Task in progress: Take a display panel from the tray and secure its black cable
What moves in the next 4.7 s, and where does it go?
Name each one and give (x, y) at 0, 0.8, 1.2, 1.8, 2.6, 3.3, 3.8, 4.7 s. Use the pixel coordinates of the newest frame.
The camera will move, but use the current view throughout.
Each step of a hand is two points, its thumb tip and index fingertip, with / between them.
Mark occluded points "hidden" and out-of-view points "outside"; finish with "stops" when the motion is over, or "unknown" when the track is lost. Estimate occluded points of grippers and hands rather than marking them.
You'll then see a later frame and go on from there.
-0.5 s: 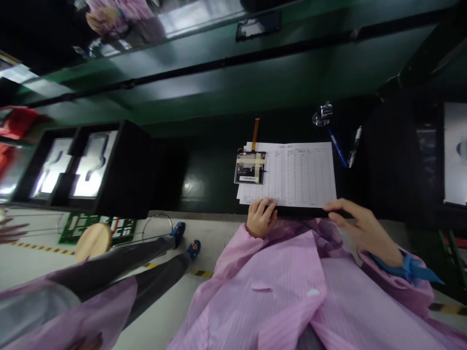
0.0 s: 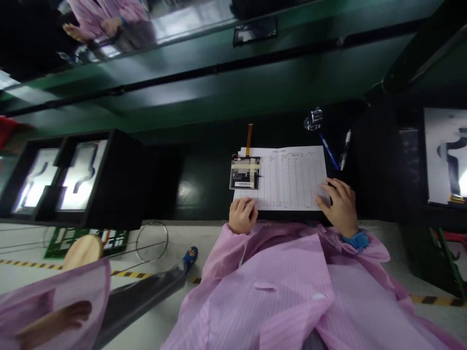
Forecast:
left hand: (255, 205)/(258, 201) (251, 203)/(254, 199) (251, 203)/(253, 199) (252, 204)/(255, 200) (280, 214)/(283, 206) (342, 221)/(347, 208) (418, 230)/(430, 189) (422, 230)/(419, 192)
right hand: (317, 196)/(320, 186) (323, 194)/(322, 187) (322, 198)/(322, 187) (330, 156)/(330, 152) (332, 169)/(336, 162) (450, 215)/(443, 207) outside outside

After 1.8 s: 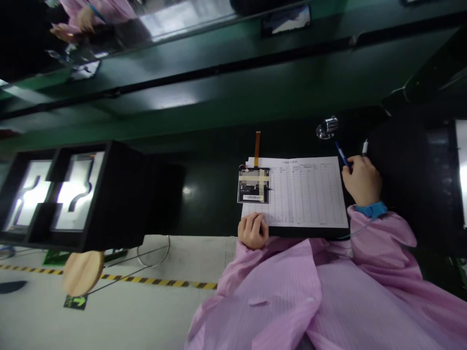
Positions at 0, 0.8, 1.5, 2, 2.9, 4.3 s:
silver display panel with black cable: (462, 173) (462, 173) (462, 173) (462, 173) outside (309, 188)
blue pen: (342, 157) (346, 170) stops
left hand: (261, 220)/(265, 215) (293, 231)/(295, 222) (361, 241)/(366, 226) (453, 260)/outside (458, 261)/(455, 219) (305, 193)/(293, 178)
right hand: (344, 168)/(344, 162) (349, 183)/(353, 175) outside outside outside (334, 184)/(334, 181)

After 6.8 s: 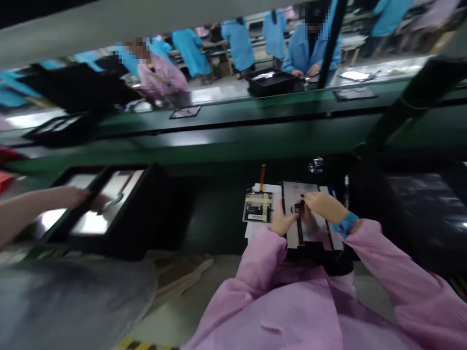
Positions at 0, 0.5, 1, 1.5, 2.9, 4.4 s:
right hand: (311, 201)/(307, 204) (312, 198)/(307, 202) (315, 200)/(312, 200) (303, 198)/(298, 197) (300, 196)/(298, 200) (297, 194)/(293, 195)

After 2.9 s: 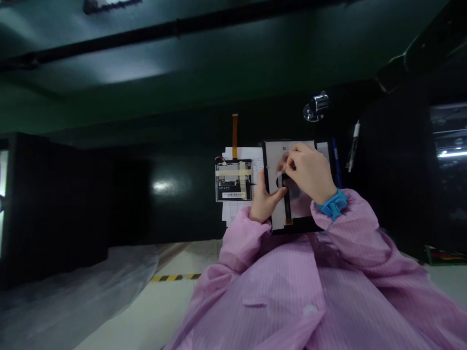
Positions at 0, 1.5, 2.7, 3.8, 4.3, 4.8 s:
right hand: (291, 162)/(289, 168) (287, 161)/(281, 161) (291, 162)/(289, 168) (293, 167)/(285, 166) (286, 159)/(279, 163) (293, 163)/(293, 167)

